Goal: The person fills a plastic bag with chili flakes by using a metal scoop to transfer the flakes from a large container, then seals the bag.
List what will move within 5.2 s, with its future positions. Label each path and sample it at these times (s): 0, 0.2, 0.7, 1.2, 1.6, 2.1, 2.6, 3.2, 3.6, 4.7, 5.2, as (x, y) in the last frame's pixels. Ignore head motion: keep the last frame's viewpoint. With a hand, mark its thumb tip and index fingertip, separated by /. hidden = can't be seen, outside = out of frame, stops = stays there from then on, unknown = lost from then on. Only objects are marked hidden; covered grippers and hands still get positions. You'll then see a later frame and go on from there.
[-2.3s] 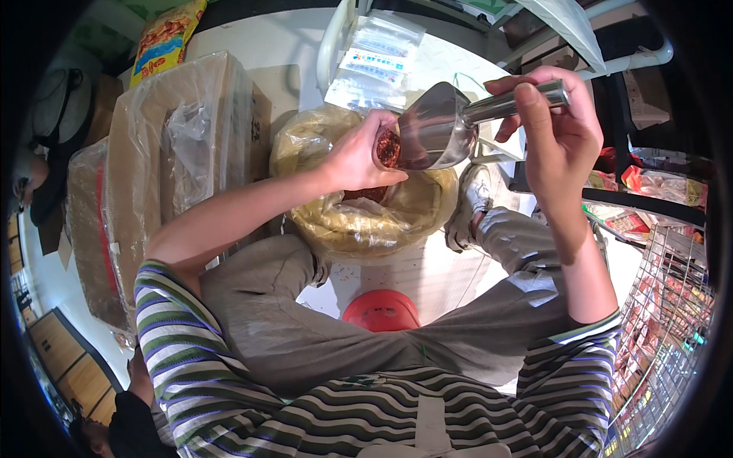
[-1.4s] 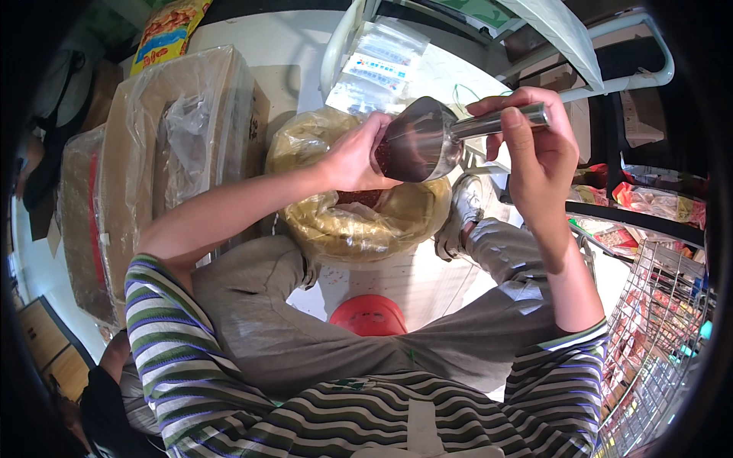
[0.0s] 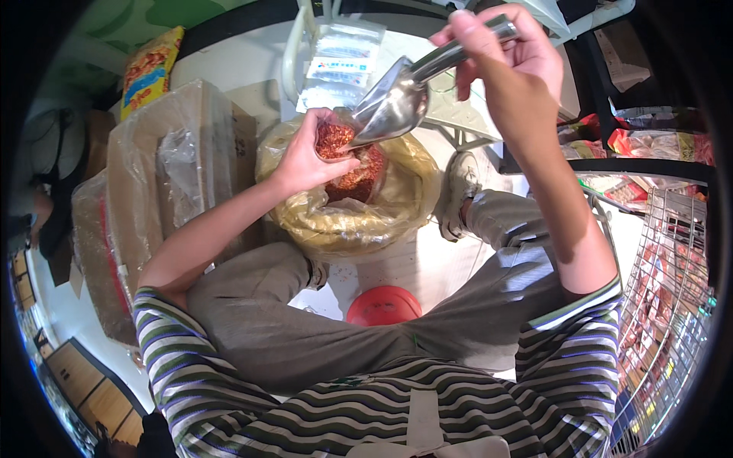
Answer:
metal scoop: (394, 101) (429, 67) (358, 142) (389, 193) (378, 181) stops
small clear bag of chili flakes: (336, 142) (306, 130) (289, 165) (363, 173) (404, 180) (345, 159) (324, 161) (349, 99) (352, 100) (361, 83) (368, 111)
left hand: (355, 162)/(331, 117) (333, 155)/(310, 104) (345, 189)/(286, 108) (403, 206)/(380, 124) (418, 237)/(415, 142) (377, 215)/(342, 107) (314, 201)/(300, 112) (291, 130)/(300, 128) (303, 131)/(310, 125) (306, 117)/(309, 113) (321, 123)/(323, 117)
right hand: (453, 28)/(463, 33) outside (375, 104)/(377, 107) (390, 170)/(379, 157) (399, 187)/(381, 166) (384, 171)/(383, 172) (390, 168)/(386, 164) (414, 122)/(410, 123) (406, 125)/(408, 124) (415, 98)/(411, 105) (417, 111)/(412, 110)

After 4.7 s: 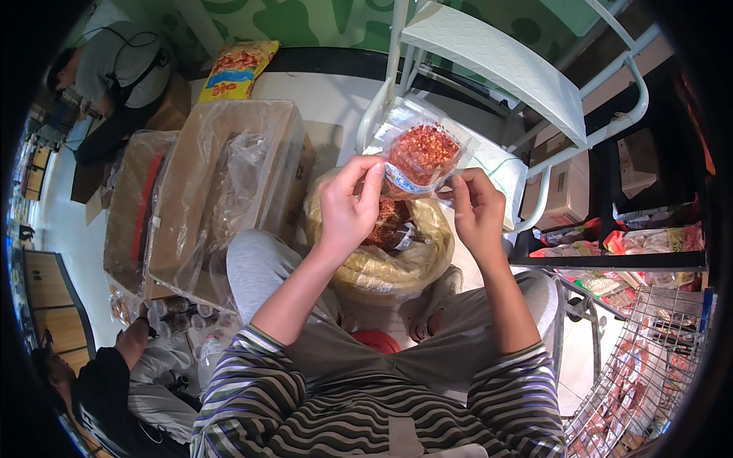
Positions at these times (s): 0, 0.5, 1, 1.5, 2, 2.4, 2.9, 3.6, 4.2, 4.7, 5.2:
small clear bag of chili flakes: (421, 158) (420, 179) (424, 175) (429, 173) (423, 178) (427, 181) (424, 177) (418, 177) (423, 183) stops
left hand: (379, 168)/(381, 166) (387, 176)/(389, 173) (390, 176)/(392, 172) (391, 177)/(394, 173) (388, 174)/(391, 168) (392, 184)/(391, 183) (391, 176)/(390, 173) (389, 174)/(390, 173) (391, 182)/(390, 182) (396, 181)/(398, 179) (395, 179)/(397, 177)

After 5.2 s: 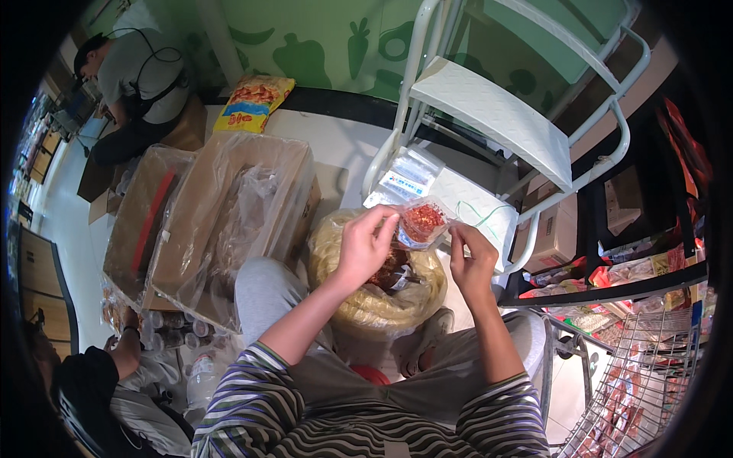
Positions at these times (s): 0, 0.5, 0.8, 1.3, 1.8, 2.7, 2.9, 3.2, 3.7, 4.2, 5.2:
small clear bag of chili flakes: (423, 223) (420, 224) (423, 229) (433, 227) (435, 222) (425, 210) (424, 209) (425, 208) (420, 213) (420, 214) (425, 222)
left hand: (398, 221)/(399, 219) (394, 217)/(393, 215) (399, 223)/(399, 220) (400, 232)/(399, 224) (403, 228)/(400, 223) (392, 220)/(389, 217) (389, 220)/(386, 218) (386, 215)/(385, 214) (382, 217)/(380, 215) (385, 218)/(384, 216) (395, 223)/(393, 221)
right hand: (454, 233)/(452, 224) (451, 231)/(450, 228) (454, 234)/(450, 231) (467, 230)/(461, 230) (475, 226)/(469, 228) (451, 236)/(450, 233) (449, 235)/(449, 232) (447, 236)/(445, 233) (442, 240)/(441, 245) (440, 241)/(438, 243) (448, 235)/(445, 234)

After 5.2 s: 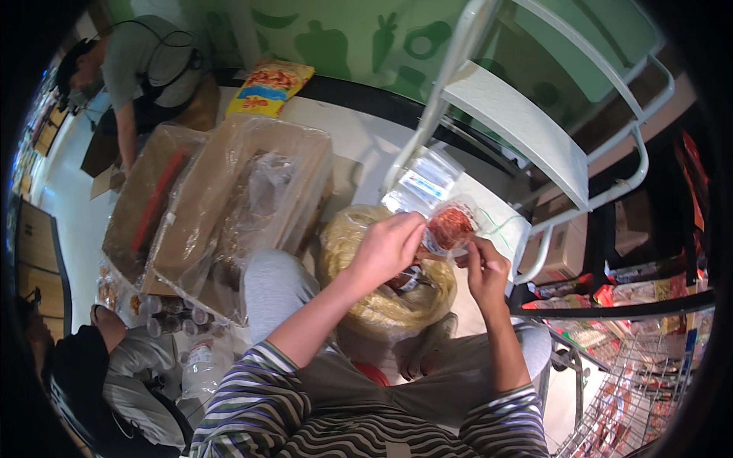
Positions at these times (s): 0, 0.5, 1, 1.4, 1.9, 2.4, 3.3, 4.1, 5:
small clear bag of chili flakes: (450, 229) (453, 228) (451, 223) (445, 225) (441, 231) (450, 229) (439, 228) (453, 231) (433, 245)
left hand: (422, 228)/(420, 226) (423, 229)/(422, 228) (420, 226)/(419, 225) (420, 225)/(419, 224) (419, 227)/(418, 222) (420, 226)/(418, 228) (414, 222)/(415, 221) (428, 231)/(426, 231) (445, 261)/(441, 231)

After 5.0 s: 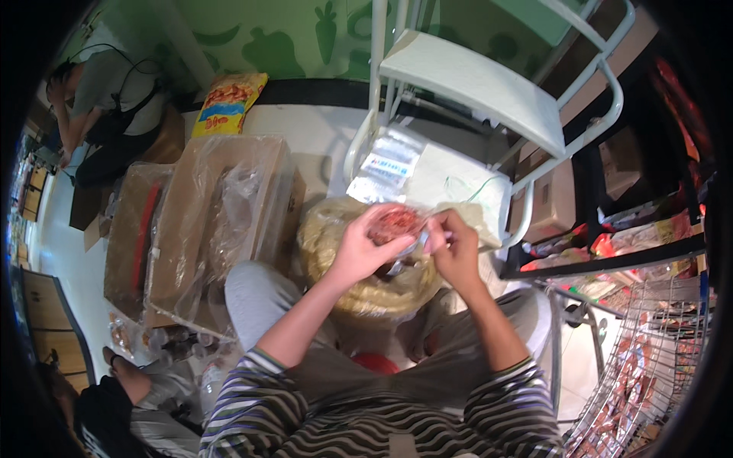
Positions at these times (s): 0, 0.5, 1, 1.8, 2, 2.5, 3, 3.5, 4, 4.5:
small clear bag of chili flakes: (395, 227) (398, 238) (407, 221) (407, 219) (408, 220) (403, 223) (407, 222) (413, 220) (399, 213) (416, 198)
left hand: (410, 241)/(401, 211) (402, 236)/(403, 210) (385, 216)/(393, 198) (388, 215)/(398, 192) (383, 212)/(393, 189) (377, 204)/(389, 182) (387, 216)/(398, 193) (386, 218)/(393, 201) (367, 206)/(370, 197) (373, 212)/(375, 208)
right hand: (430, 222)/(429, 229) (428, 229)/(423, 224) (431, 222)/(424, 214) (434, 218)/(425, 207) (432, 218)/(426, 205) (434, 220)/(428, 206) (436, 221)/(431, 208) (448, 214)/(441, 203) (428, 230)/(424, 223) (447, 219)/(445, 210)

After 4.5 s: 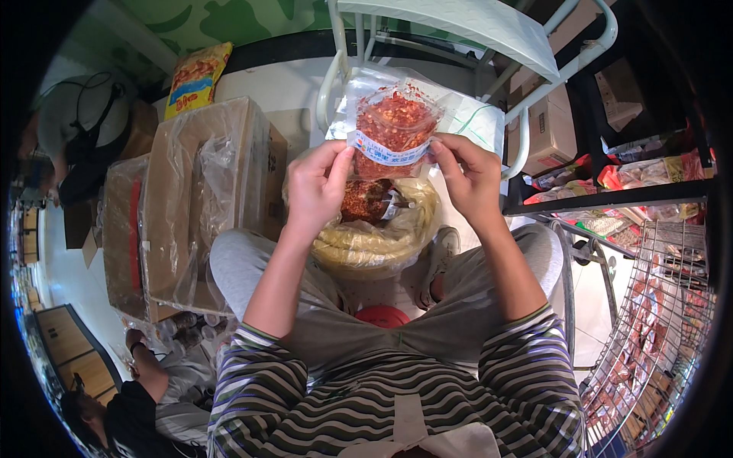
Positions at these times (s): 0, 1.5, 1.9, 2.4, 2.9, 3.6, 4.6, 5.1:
small clear bag of chili flakes: (393, 131) (380, 117) (392, 120) (403, 116) (392, 119) (386, 125) (385, 133) (390, 129)
left hand: (347, 153)/(350, 149) (336, 143)/(337, 139) (348, 147)/(349, 140) (356, 148)/(357, 148) (348, 144)/(350, 142) (343, 151)/(342, 148) (344, 151)/(346, 147) (348, 146)/(347, 143)

